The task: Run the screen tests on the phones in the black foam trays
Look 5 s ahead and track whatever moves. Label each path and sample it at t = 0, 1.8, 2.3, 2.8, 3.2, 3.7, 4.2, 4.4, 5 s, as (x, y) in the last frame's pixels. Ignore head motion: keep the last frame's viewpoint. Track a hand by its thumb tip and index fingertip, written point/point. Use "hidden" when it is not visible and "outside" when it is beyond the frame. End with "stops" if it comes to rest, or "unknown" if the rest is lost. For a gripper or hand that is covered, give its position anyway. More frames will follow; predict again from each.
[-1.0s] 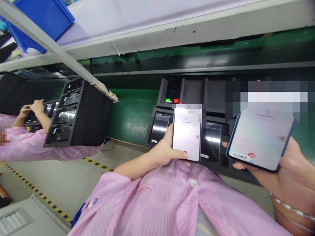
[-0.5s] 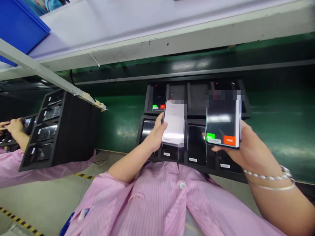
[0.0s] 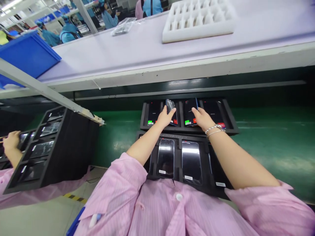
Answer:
smartphone: (171, 112) (168, 116) (217, 112) outside outside stops
smartphone: hidden (197, 115) (260, 119) outside outside stops
black foam tray of phones: (186, 115) (183, 118) (247, 118) outside (281, 129) stops

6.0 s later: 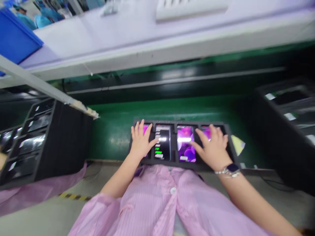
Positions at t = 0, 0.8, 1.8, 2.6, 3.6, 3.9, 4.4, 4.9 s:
left hand: (156, 141)/(151, 128) (156, 147)/(155, 139) (156, 146)/(156, 141) (150, 145)/(141, 132) (140, 153)/(137, 144) (140, 153)/(136, 143) (159, 155)/(154, 139) (153, 184)/(148, 175)
right hand: (190, 143)/(195, 132) (187, 150)/(189, 139) (190, 150)/(189, 142) (190, 150)/(191, 143) (205, 152)/(210, 144) (205, 152)/(209, 144) (188, 149)/(191, 139) (206, 182)/(204, 168)

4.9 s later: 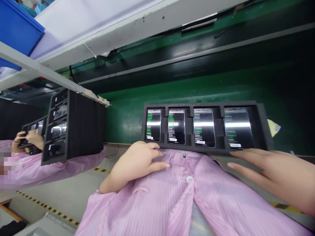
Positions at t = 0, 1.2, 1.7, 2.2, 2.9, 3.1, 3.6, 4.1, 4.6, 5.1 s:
left hand: (169, 165)/(163, 157) (170, 142)/(168, 130) (175, 147)/(173, 131) (175, 145)/(178, 142) (175, 145)/(178, 143) (175, 145)/(177, 143) (175, 145)/(178, 143) (176, 146)/(177, 143) (178, 139)/(173, 125) (155, 139)/(145, 125)
right hand: (229, 166)/(227, 152) (202, 147)/(207, 130) (202, 148)/(203, 132) (201, 151)/(199, 143) (200, 151)/(199, 143) (200, 151)/(199, 143) (200, 151)/(200, 142) (200, 151)/(200, 142) (197, 141)/(202, 127) (229, 143)/(245, 127)

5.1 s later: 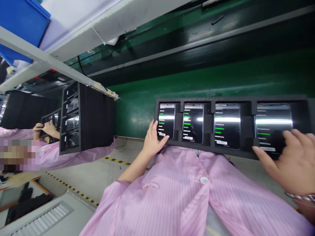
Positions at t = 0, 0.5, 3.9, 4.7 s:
left hand: (167, 137)/(156, 121) (165, 136)/(159, 126) (170, 143)/(167, 133) (167, 131)/(161, 121)
right hand: (263, 148)/(286, 129) (258, 148)/(278, 133) unknown

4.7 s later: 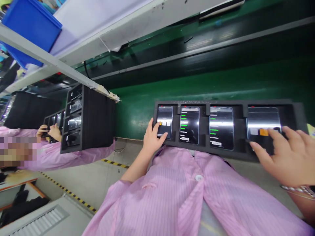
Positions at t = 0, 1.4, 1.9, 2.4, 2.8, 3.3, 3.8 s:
left hand: (165, 133)/(160, 122) (190, 130)/(185, 116) (191, 132)/(183, 117) (168, 127)/(158, 115) (167, 128)/(160, 119) (174, 132)/(163, 117) (196, 140)/(196, 129)
right hand: (256, 142)/(268, 126) (219, 133)/(224, 120) (213, 138)/(222, 121) (215, 136)/(224, 122) (258, 140)/(286, 127) (251, 141)/(274, 125) (212, 140)/(218, 126)

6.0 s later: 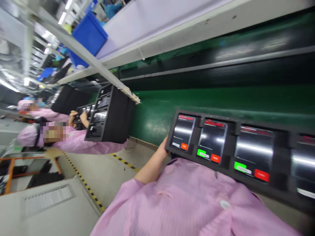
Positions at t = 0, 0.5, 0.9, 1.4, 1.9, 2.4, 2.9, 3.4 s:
black foam tray of phones: (234, 149) (233, 140) stops
left hand: (170, 134)/(173, 137) (169, 131)/(173, 133) (170, 137)/(165, 129) (195, 156)/(196, 145) (202, 159)/(201, 145) (205, 145)/(201, 131) (208, 144)/(202, 127) (183, 136)/(173, 123)

